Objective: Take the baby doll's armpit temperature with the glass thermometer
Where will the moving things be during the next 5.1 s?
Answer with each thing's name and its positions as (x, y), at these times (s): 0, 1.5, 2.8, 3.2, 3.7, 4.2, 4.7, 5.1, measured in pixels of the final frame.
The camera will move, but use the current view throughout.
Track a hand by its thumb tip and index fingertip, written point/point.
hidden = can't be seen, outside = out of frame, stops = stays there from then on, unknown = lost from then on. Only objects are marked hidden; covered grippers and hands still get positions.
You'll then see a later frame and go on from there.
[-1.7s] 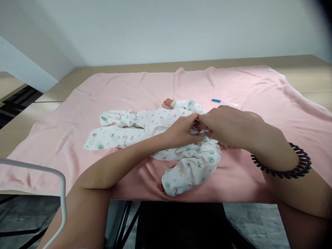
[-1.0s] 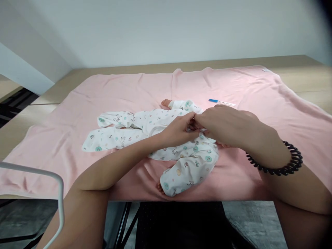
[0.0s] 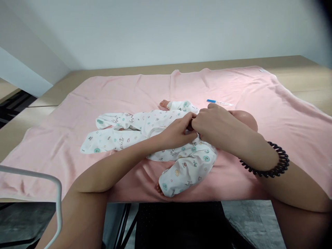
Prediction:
left hand: (195, 134)/(199, 127) (194, 127)/(193, 125) (199, 125)/(198, 123) (198, 122)/(200, 119) (196, 125)/(198, 123) (202, 129)/(194, 127) (203, 128)/(195, 125) (202, 127)/(196, 132)
right hand: (216, 124)/(212, 135) (209, 122)/(215, 126) (208, 120)/(216, 122) (207, 120)/(211, 121) (209, 125)/(219, 121) (207, 124)/(218, 121) (212, 122)/(217, 122) (204, 120)/(214, 121)

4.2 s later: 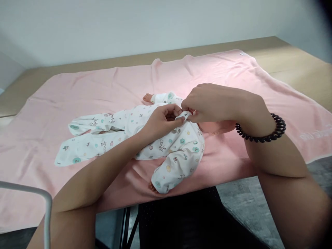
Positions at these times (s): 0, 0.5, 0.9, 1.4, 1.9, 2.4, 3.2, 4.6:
left hand: (188, 120)/(180, 119) (189, 119)/(181, 118) (188, 119)/(183, 125) (188, 120)/(188, 115) (188, 116)/(186, 111) (184, 118)/(185, 111) (185, 115)/(183, 114) (187, 120)/(179, 114)
right hand: (192, 115)/(203, 110) (198, 112)/(202, 112) (190, 111)/(199, 111) (189, 113)/(201, 113) (189, 113)/(199, 113) (190, 114)/(204, 115) (195, 108)/(197, 114) unknown

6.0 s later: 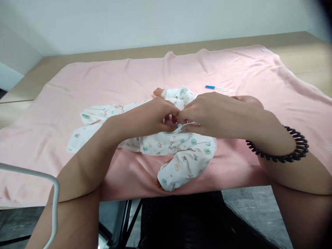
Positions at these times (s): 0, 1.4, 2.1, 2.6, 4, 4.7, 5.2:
left hand: (172, 127)/(171, 131) (173, 130)/(174, 129) (153, 132)/(146, 131) (147, 129)/(141, 135) (155, 130)/(153, 133) (153, 129)/(154, 131) (152, 129)/(150, 129)
right hand: (189, 124)/(202, 125) (187, 119)/(202, 120) (168, 134)/(166, 125) (163, 125)/(165, 125) (163, 126)/(163, 127) (161, 125)/(164, 129) (164, 125)/(164, 129)

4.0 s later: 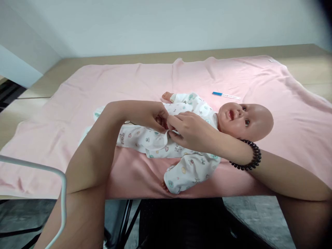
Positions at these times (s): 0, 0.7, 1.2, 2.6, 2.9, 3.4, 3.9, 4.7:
left hand: (164, 132)/(162, 134) (162, 131)/(162, 132) (161, 131)/(159, 131) (159, 134)/(158, 131) (157, 130)/(158, 131) (160, 130)/(160, 130) (162, 134)/(165, 133) (157, 133)/(157, 129)

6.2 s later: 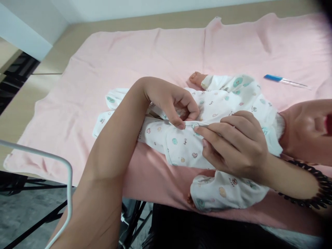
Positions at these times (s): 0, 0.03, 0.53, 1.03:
left hand: (184, 127)/(184, 117) (183, 128)/(183, 117) (178, 136)/(180, 124) (183, 131)/(180, 125)
right hand: (205, 137)/(199, 133) (206, 137)/(199, 133) (205, 138)/(200, 134) (202, 143)/(204, 140)

